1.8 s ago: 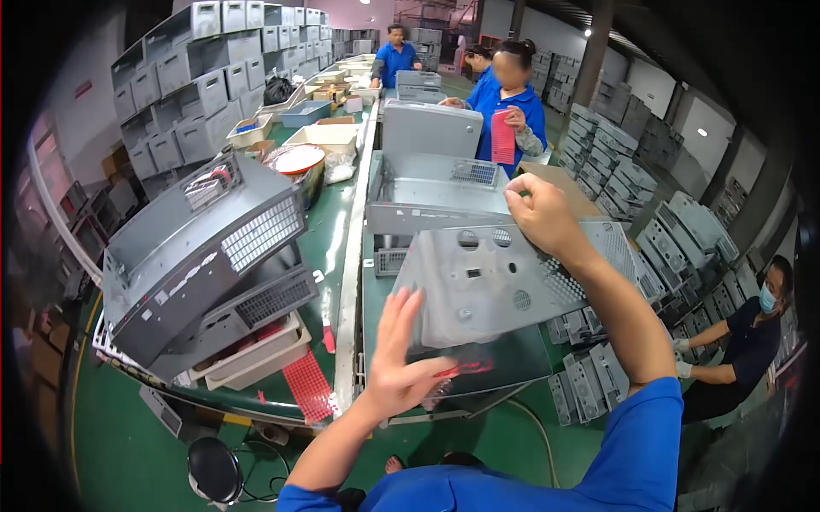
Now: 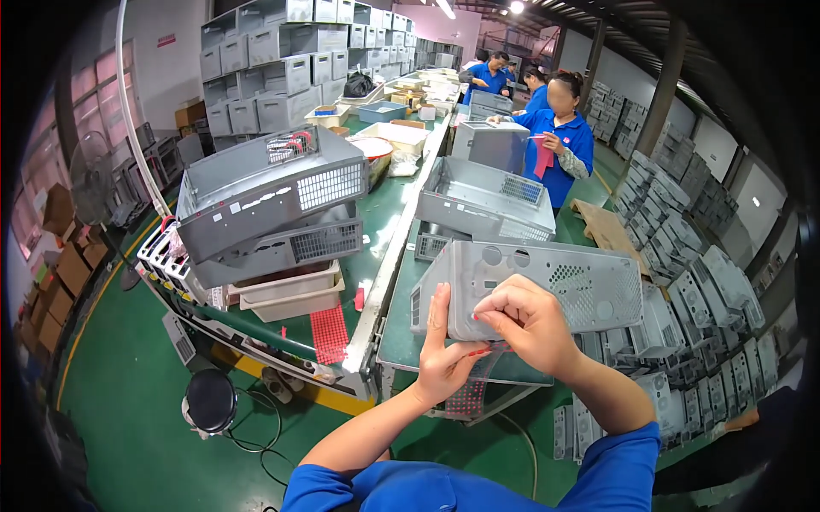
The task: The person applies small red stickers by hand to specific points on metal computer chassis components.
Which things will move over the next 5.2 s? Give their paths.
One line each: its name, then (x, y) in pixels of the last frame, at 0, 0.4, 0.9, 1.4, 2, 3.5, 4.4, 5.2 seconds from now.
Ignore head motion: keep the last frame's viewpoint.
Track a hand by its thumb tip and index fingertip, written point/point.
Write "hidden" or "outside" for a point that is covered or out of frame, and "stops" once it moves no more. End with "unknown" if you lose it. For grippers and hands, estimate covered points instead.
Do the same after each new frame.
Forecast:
gray metal computer chassis: hidden (532, 294) (530, 297) (530, 297) (530, 281) (505, 241) (467, 253) (497, 163)
clear sheet of red dot stickers: hidden (468, 385) (465, 386) (467, 391) (466, 381) (447, 296) (412, 322) (400, 302)
small red dot sticker: (475, 317) (476, 321) (476, 324) (476, 327) (472, 304) (405, 234) hidden hidden
right hand: (488, 315)/(483, 310) (489, 321)/(485, 314) (489, 327)/(485, 318) (485, 328)/(486, 319) (482, 334)/(480, 305) (545, 231)/(534, 233) (531, 260)/(529, 281) (570, 100)/(587, 131)

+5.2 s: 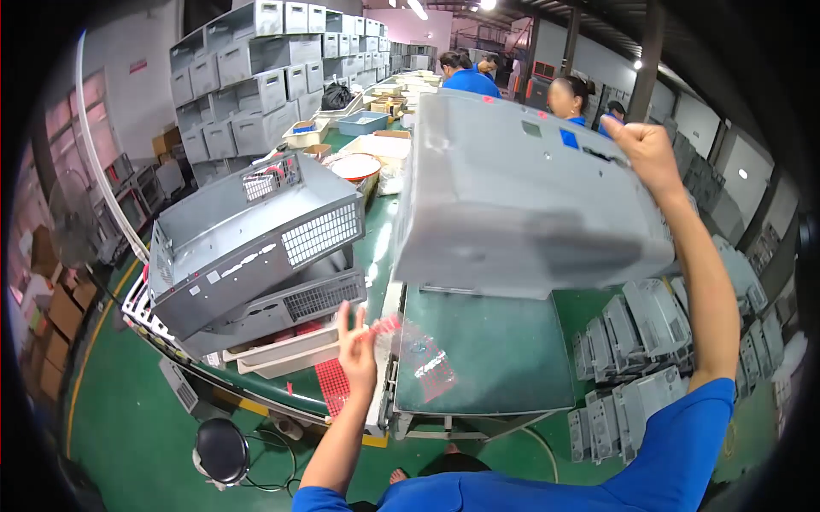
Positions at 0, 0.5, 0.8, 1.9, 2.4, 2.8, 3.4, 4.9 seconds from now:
gray metal computer chassis: (525, 198) (523, 142) (515, 171) (525, 168) stops
gray metal computer chassis: (651, 407) (651, 407) (651, 407) (651, 407) (651, 407) (651, 407) (675, 410) (556, 341)
clear sheet of red dot stickers: (420, 356) (391, 402) (397, 414) (469, 457) (507, 476) (545, 492) (577, 467) (582, 380)
left hand: (370, 333)/(371, 331) (361, 398)/(363, 395) (366, 407)/(368, 407) (461, 454)/(462, 453) (503, 463)/(502, 464) (540, 484)/(540, 482) (573, 472)/(571, 467) (586, 349)/(584, 344)
right hand: (606, 121)/(624, 157) (561, 110)/(572, 130) (535, 145)/(546, 160) outside (650, 462)/(650, 461) (656, 446)/(655, 445) (691, 381)/(697, 390) (629, 308)/(623, 302)

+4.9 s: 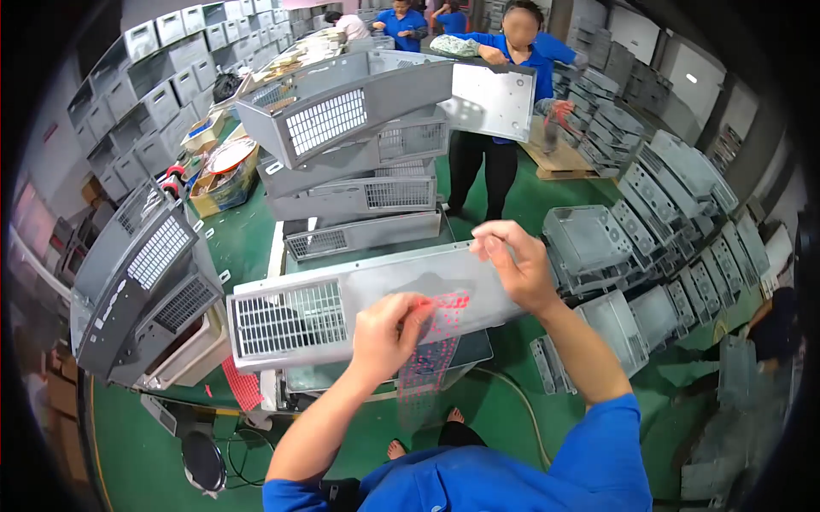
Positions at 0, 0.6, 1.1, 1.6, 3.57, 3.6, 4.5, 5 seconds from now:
gray metal computer chassis: (378, 307) (390, 281) stops
clear sheet of red dot stickers: (429, 352) (452, 309) (438, 316) (439, 318) (449, 312) (449, 312) (445, 335) (447, 339)
left hand: (428, 309)/(424, 303) (448, 278)/(451, 275) (445, 272)/(448, 270) (446, 273)/(447, 270) (446, 284)/(448, 277) stops
right hand: (488, 242)/(478, 233) (473, 272)/(468, 263) (465, 266)/(467, 257) (462, 268)/(463, 256) (465, 276)/(464, 264) (466, 276)/(465, 264) (466, 283)/(467, 274) (470, 293)/(464, 281)

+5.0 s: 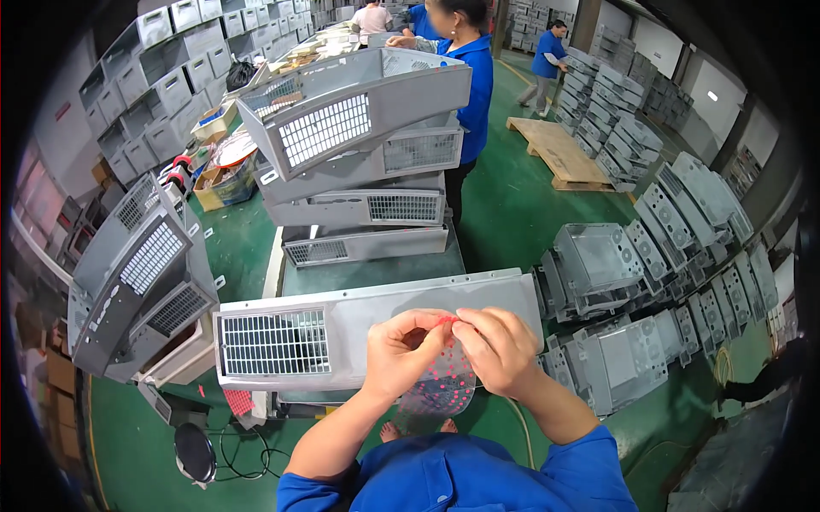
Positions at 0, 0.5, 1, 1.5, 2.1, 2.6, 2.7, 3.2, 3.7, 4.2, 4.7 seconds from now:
clear sheet of red dot stickers: (439, 380) (467, 370) (474, 373) (475, 376) (476, 375) (476, 373) (475, 372) (475, 367) (473, 361) (447, 351) (445, 350)
small red dot sticker: hidden (470, 292) (457, 300) (457, 302) (457, 303) (457, 302) (458, 301) (456, 296) (456, 287) (455, 278) (455, 278)
left hand: (444, 327)/(448, 321) (456, 352)/(459, 347) (463, 363)/(461, 360) (464, 365)/(464, 360) (465, 365)/(464, 360) (463, 362)/(466, 357) (461, 362)/(465, 356) (463, 356)/(462, 351) (459, 348)/(458, 343) (440, 320)/(444, 314) (446, 321)/(441, 310)
right hand: (469, 333)/(463, 323) (480, 299)/(479, 291) (470, 302)/(471, 297) (470, 301)/(470, 298) (468, 304)/(470, 300) (469, 302)/(470, 295) (469, 300)/(470, 295) (464, 292)/(464, 292) (457, 291)/(458, 289) (479, 304)/(472, 297) (477, 316)/(475, 303)

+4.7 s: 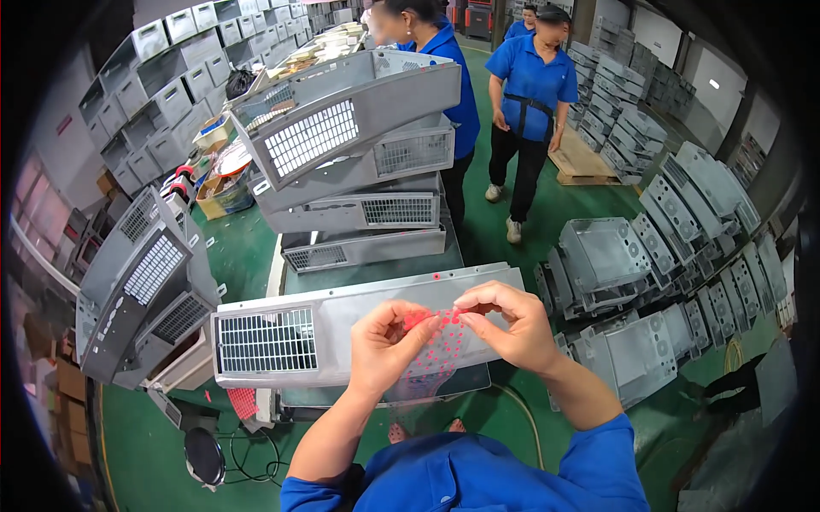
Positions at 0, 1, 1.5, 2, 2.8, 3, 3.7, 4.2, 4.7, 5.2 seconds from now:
clear sheet of red dot stickers: (433, 356) (431, 374) (444, 377) stops
small red dot sticker: hidden hidden (504, 281) (485, 296) (484, 296) (483, 296) (483, 295) (484, 294) (483, 297) (488, 292)
left hand: (433, 326)/(428, 315) (430, 328)/(428, 324) (439, 358)/(435, 355) (442, 367)/(436, 368) unknown
right hand: (465, 321)/(462, 307) (456, 340)/(450, 323) (514, 284)/(514, 283) (494, 299)/(495, 296) (492, 299)/(494, 296) (491, 298)/(494, 297) (493, 298)/(493, 295) (500, 296)/(494, 287) (489, 292)/(489, 293) (486, 291)/(487, 292)

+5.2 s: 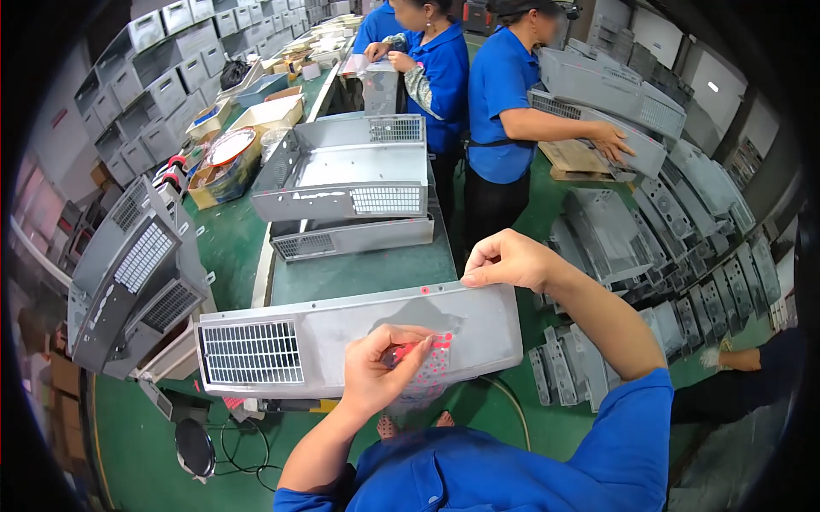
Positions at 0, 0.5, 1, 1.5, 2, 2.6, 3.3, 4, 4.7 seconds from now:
gray metal computer chassis: (359, 340) (355, 340) (300, 379) (196, 409) (139, 440) stops
clear sheet of red dot stickers: (429, 367) (417, 389) (339, 427) (281, 486) (252, 460) (241, 441) (239, 457) stops
small red dot sticker: (424, 291) (432, 289) (323, 294) hidden hidden hidden hidden hidden hidden
small red dot sticker: (472, 282) (477, 279) (409, 261) hidden hidden hidden hidden hidden hidden
left hand: (426, 346)/(420, 343) (405, 355)/(397, 354) (306, 393)/(291, 393) (280, 480)/(265, 479) (247, 415)/(236, 413) (219, 392)/(215, 384) (214, 389)/(209, 379) stops
right hand: (469, 280)/(470, 281) (486, 266)/(473, 294) (478, 214)/(493, 265) (258, 272)/(310, 303) (257, 393)/(253, 367) (235, 406)/(211, 397) (231, 389)/(215, 385) (225, 384)/(205, 387) (239, 392)/(219, 394)

